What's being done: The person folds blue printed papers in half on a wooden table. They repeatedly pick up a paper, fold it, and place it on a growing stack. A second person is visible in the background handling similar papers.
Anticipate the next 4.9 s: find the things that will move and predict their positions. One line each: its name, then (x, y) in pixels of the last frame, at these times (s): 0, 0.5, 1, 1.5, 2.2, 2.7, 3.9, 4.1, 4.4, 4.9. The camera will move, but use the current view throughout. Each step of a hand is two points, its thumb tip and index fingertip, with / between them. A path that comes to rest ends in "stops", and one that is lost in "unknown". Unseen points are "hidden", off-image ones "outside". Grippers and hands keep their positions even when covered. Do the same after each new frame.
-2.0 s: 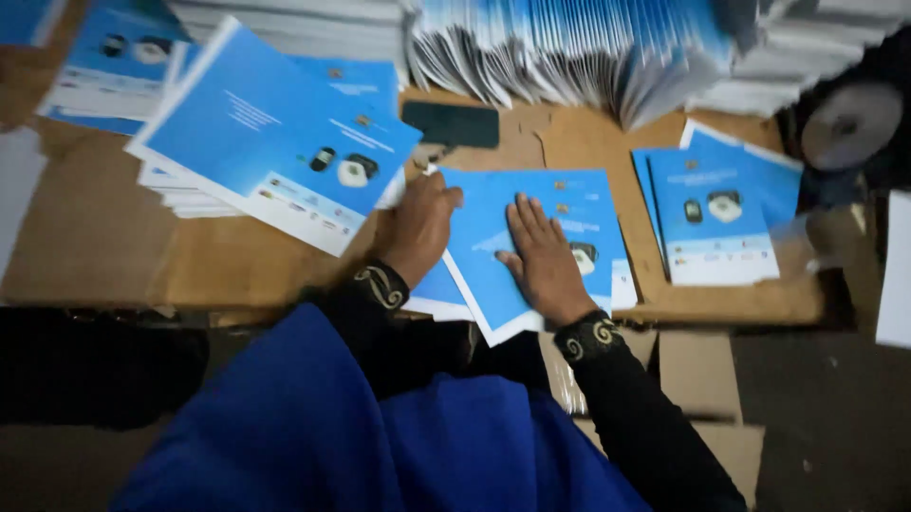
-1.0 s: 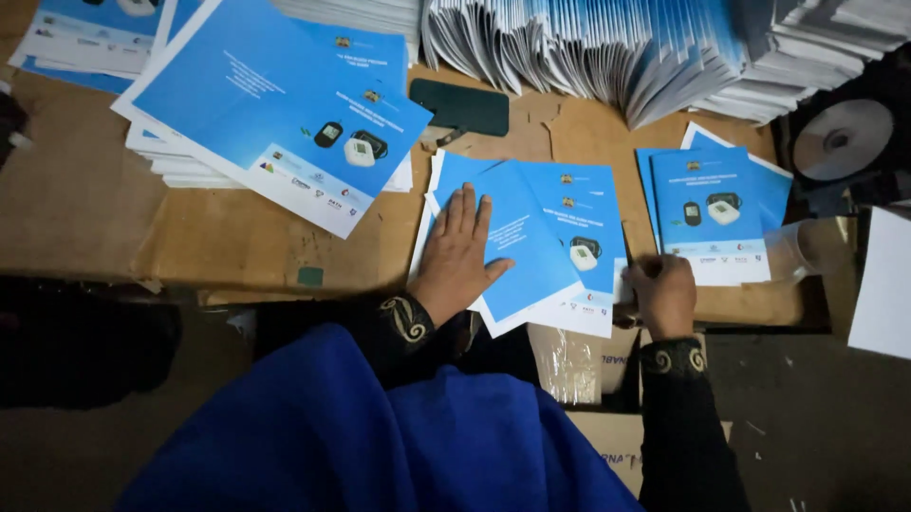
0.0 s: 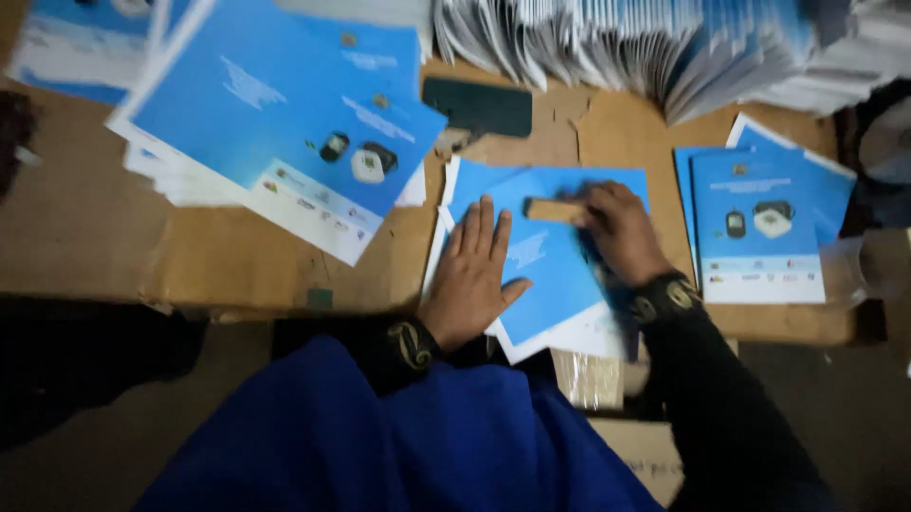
wooden block: (558, 210) (582, 280) (670, 271) (677, 283) (688, 300) stops
blue printed paper: (524, 267) (525, 270) (527, 273) (661, 202) (745, 230) stops
blue printed paper: (576, 185) (576, 185) (576, 185) (576, 185) (542, 233) (563, 221) (587, 201) (549, 207) (527, 229) (541, 269)
left hand: (533, 286)/(506, 213) (531, 285)/(501, 215) (526, 290)/(497, 221) (533, 313)/(523, 238) (509, 310)/(521, 292) (493, 270)/(516, 268) (492, 259)/(464, 218) (531, 301)/(513, 255) (505, 275)/(492, 237) (493, 331)/(492, 255)
right hand: (576, 219)/(573, 200) (598, 281)/(595, 271) (658, 267)/(661, 253) (678, 283)/(691, 257) (638, 348)/(648, 300) (671, 295)/(674, 296) (626, 302)/(666, 277) (536, 345)/(569, 291) (578, 369)/(541, 328) (597, 337)/(602, 318)

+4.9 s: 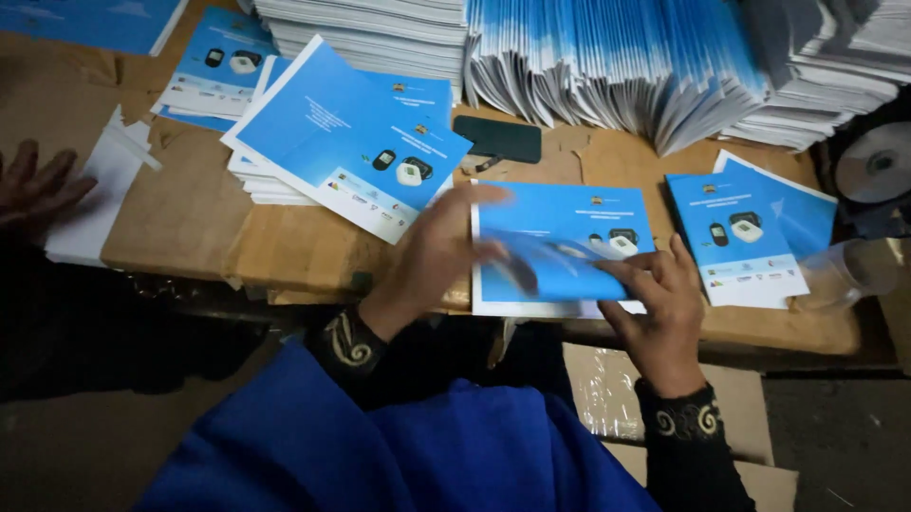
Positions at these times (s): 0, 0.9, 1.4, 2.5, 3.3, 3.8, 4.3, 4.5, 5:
wooden block: (679, 278) (679, 278) (679, 278) (679, 278) (603, 259) (541, 175) (607, 283) (652, 261) (707, 259)
blue printed paper: (552, 266) (554, 291) (559, 303) (536, 263) (534, 259) (529, 248) (531, 259) (530, 254) (554, 261)
left hand: (509, 252)/(509, 200) (537, 286)/(538, 281) (517, 258)/(516, 246) (511, 233)/(504, 237) (531, 269)/(516, 217) (532, 268)/(517, 215) (529, 272)/(516, 218) (528, 270)/(515, 215) (535, 277)/(531, 219)
right hand: (596, 289)/(597, 264) (562, 314)/(570, 274) (595, 285)/(601, 286) (532, 253)/(547, 207) (614, 283)/(618, 256) (555, 200)/(555, 183) (619, 316)/(613, 301) (672, 286)/(678, 269) (594, 273)/(605, 259)

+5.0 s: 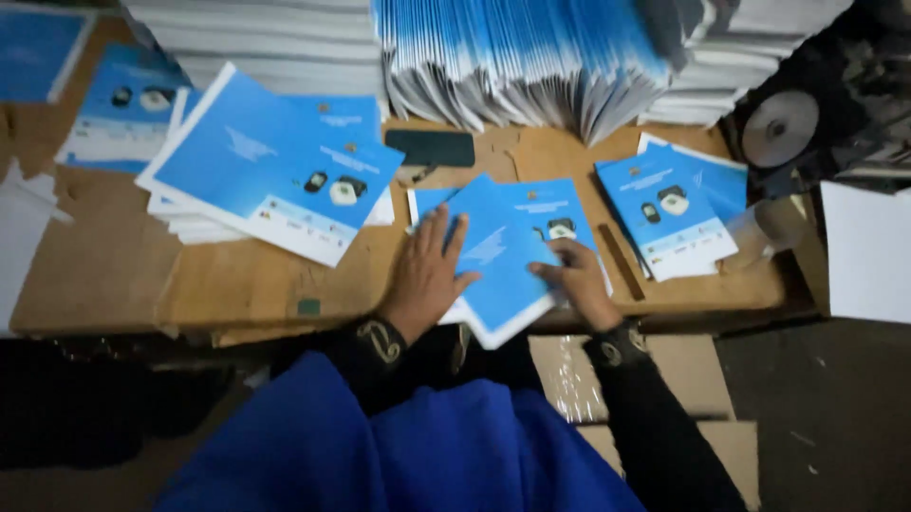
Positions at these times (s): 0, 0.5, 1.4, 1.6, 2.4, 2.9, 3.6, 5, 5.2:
blue printed paper: (492, 259) (649, 199) stops
blue printed paper: (547, 220) (547, 220) (508, 237) (518, 238) (547, 234) (477, 221) (497, 270) (505, 285) (503, 284)
left hand: (480, 277)/(467, 221) (489, 312)/(487, 286) (487, 293)/(489, 279) (478, 309)/(480, 273) (452, 231)/(440, 219) (478, 290)/(470, 284) (419, 243)/(418, 202) (443, 263)/(438, 259) (449, 263)/(445, 253)
right hand: (537, 264)/(546, 249) (630, 245)/(634, 240) (583, 280)/(582, 258) (602, 248)/(604, 246) (586, 248)/(616, 235) (471, 318)/(481, 255) (542, 288)/(541, 260) (533, 284)/(552, 273) (526, 271)/(544, 260)

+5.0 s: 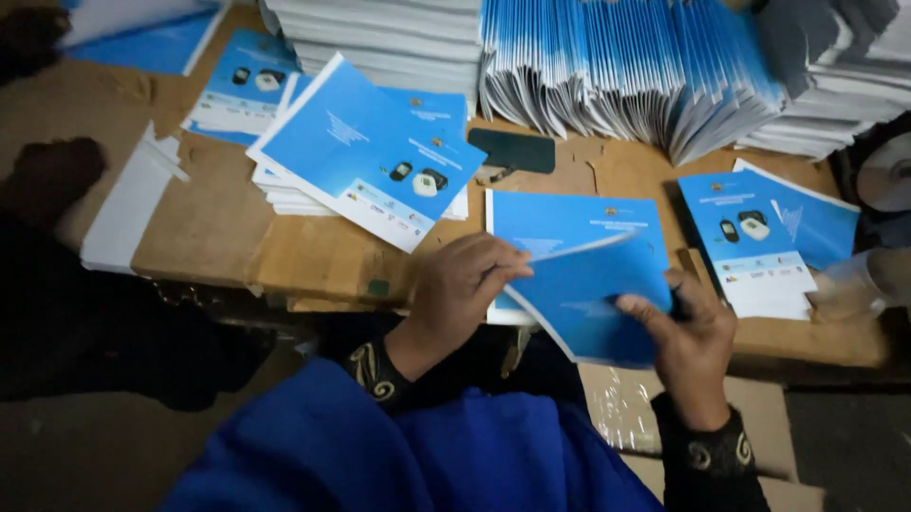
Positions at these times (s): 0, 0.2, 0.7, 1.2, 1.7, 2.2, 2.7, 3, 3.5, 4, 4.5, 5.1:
wooden block: (692, 270) (692, 270) (692, 270) (692, 270) (684, 282) (612, 292) (558, 192) (587, 227) (794, 228) (706, 265) (684, 273) (699, 294)
blue printed paper: (592, 299) (586, 298) (553, 277) (556, 266) (551, 273) (545, 265) (549, 267) (550, 273) (759, 197) (740, 243) stops
blue printed paper: (572, 225) (572, 225) (572, 225) (572, 225) (572, 225) (572, 225) (572, 225) (572, 225) (572, 225) (572, 225) (572, 225) (580, 271)
left hand: (532, 267)/(527, 263) (535, 268)/(531, 258) (515, 220)/(517, 218) (537, 259)/(520, 244) (548, 287)/(533, 233) (553, 295)/(534, 229) (555, 297)/(535, 229) (553, 296)/(531, 231) (545, 329)/(551, 282) (546, 322)/(551, 290) (542, 320)/(548, 289) (533, 314)/(539, 303)
right hand: (615, 302)/(636, 294) (608, 288)/(628, 280) (563, 258)/(568, 217) (577, 259)/(585, 224) (696, 291)/(703, 283) (624, 307)/(611, 286) (564, 205)/(559, 187) (585, 244)/(600, 227) (791, 253)/(806, 273) (688, 292)/(716, 284) (686, 295)/(705, 274) (600, 334)/(595, 299)

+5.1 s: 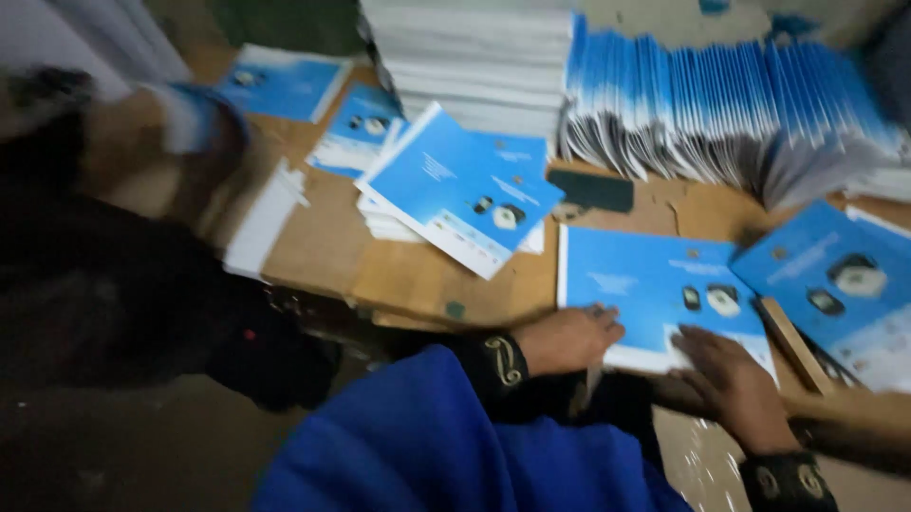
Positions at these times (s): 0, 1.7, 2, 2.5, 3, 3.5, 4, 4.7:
blue printed paper: (659, 299) hidden (664, 305) (669, 295) (657, 289) (660, 286) (665, 294) (710, 290)
left hand: (606, 347)/(613, 336) outside outside (554, 294)/(566, 289) (565, 335)/(559, 299) (554, 319)/(571, 292) (601, 285)/(618, 290) (609, 260)/(587, 241)

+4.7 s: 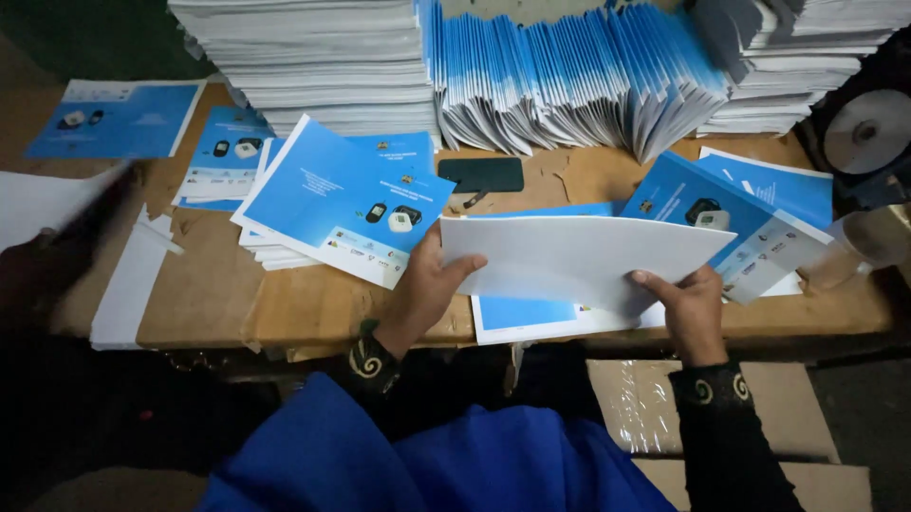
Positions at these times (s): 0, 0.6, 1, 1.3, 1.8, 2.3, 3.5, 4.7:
blue printed paper: (581, 260) (549, 247) (504, 274) (526, 315) (539, 304) (545, 312) (541, 323) (520, 276)
left hand: (490, 251)/(469, 235) (503, 280)/(490, 277) (496, 286)/(492, 289) (497, 293)/(507, 278) (513, 331)/(509, 280) (515, 318)/(512, 297) (474, 279)/(483, 272) (533, 287)/(515, 242)
right hand: (631, 269)/(647, 259) (570, 307)/(585, 279) (501, 345)/(496, 284) (569, 306)/(542, 284) (582, 314)/(587, 288) (570, 326)/(583, 297) (566, 297)/(577, 289) (534, 276)/(537, 233)

